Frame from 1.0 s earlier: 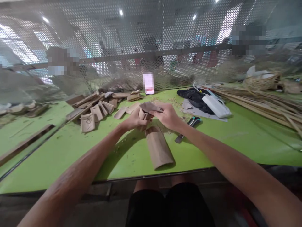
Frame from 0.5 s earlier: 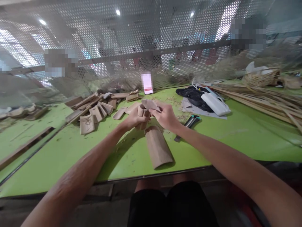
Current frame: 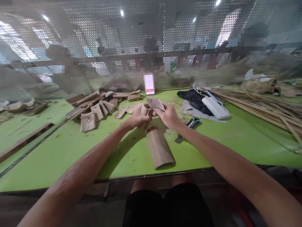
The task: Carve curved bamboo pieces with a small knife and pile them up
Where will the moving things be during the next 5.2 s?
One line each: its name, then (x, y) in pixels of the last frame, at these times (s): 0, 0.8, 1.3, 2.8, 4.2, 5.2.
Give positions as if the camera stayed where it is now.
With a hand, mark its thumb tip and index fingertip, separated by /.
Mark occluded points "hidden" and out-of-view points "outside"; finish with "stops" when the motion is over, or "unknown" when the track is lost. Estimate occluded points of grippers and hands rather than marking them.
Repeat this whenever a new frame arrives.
folded grey sandpaper: (155, 104) (156, 104) (156, 102) (160, 108) (161, 109) (156, 108)
left hand: (153, 118)/(152, 110) (154, 117)/(152, 109) (156, 117)/(154, 111) (156, 122)/(158, 108) (154, 122)/(155, 111) (153, 125)/(155, 114)
right hand: (154, 108)/(156, 112) (155, 108)/(157, 111) (157, 107)/(158, 111) (156, 108)/(157, 115) (158, 110)/(154, 109) (155, 111)/(160, 117)

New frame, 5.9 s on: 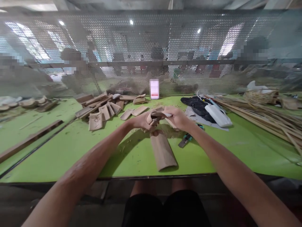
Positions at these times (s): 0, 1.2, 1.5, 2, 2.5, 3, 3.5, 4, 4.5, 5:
folded grey sandpaper: (161, 114) (159, 115) (158, 117) (162, 118) (162, 116) (158, 119) (162, 116) (160, 123) (164, 119) (160, 122)
right hand: (160, 116)/(165, 121) (161, 119)/(161, 124) (159, 121)/(164, 128) (162, 121)/(154, 121) (162, 121)/(155, 122) (159, 120)/(156, 124) (161, 120)/(155, 120) (163, 122)/(153, 121) (165, 121)/(155, 118) (163, 122)/(153, 120)

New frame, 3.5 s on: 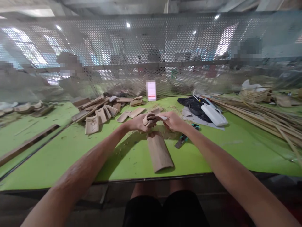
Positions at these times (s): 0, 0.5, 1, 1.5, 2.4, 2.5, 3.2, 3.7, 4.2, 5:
folded grey sandpaper: (158, 117) (157, 124) (160, 119) (157, 123) (160, 120) (157, 122) (157, 122) (161, 121) (161, 119) (156, 120)
right hand: (158, 121)/(151, 121) (160, 123)/(149, 123) (162, 121)/(151, 119) (160, 123)/(149, 121) (160, 121)/(151, 119) (158, 123)/(149, 122) (157, 125)/(149, 123) (159, 124)/(151, 123) (162, 123)/(153, 121) (153, 125)/(152, 130)

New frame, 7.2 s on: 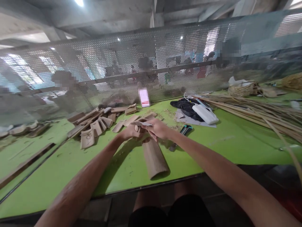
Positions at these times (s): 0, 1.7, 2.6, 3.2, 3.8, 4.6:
folded grey sandpaper: (144, 124) (152, 121) (147, 125) (145, 125) (147, 126) (155, 123)
right hand: (143, 127)/(144, 134) (152, 124)/(152, 129) (144, 130)/(152, 137) (144, 129)/(148, 137) (144, 131)/(145, 137) (151, 129)/(156, 133)

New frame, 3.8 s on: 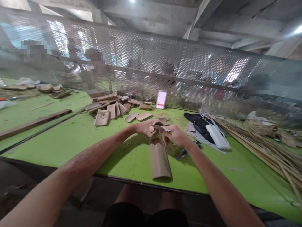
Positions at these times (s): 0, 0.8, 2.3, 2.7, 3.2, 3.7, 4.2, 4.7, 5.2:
folded grey sandpaper: (162, 128) (170, 129) (165, 128) (166, 130) (165, 129) (160, 129) (162, 128) (163, 128) (163, 123)
right hand: (159, 132)/(157, 138) (165, 132)/(167, 138) (163, 132)/(161, 135) (164, 133)/(159, 133) (167, 132)/(159, 130) (158, 132)/(151, 129) (159, 132)/(154, 133) (166, 131)/(158, 129) (161, 126)/(161, 137)

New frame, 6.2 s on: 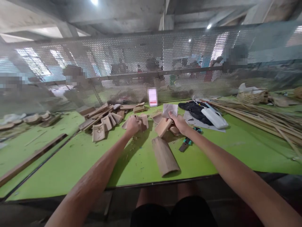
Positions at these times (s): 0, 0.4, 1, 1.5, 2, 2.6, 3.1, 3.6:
folded grey sandpaper: (170, 111) (169, 112) (167, 113) (167, 115) (165, 113) (162, 117) (162, 117) (159, 121)
short curved bamboo piece: (147, 123) (146, 122) (140, 121) stops
short curved bamboo piece: (163, 127) (164, 128) (156, 124) (157, 123) (154, 121) (155, 122) (156, 124) hidden
right hand: (167, 112)/(168, 121) (167, 112)/(166, 122) (166, 114)/(165, 122) (163, 118)/(165, 126) (163, 114)/(163, 115) (162, 114)/(157, 117) (160, 116)/(156, 113) (157, 120)/(152, 114)

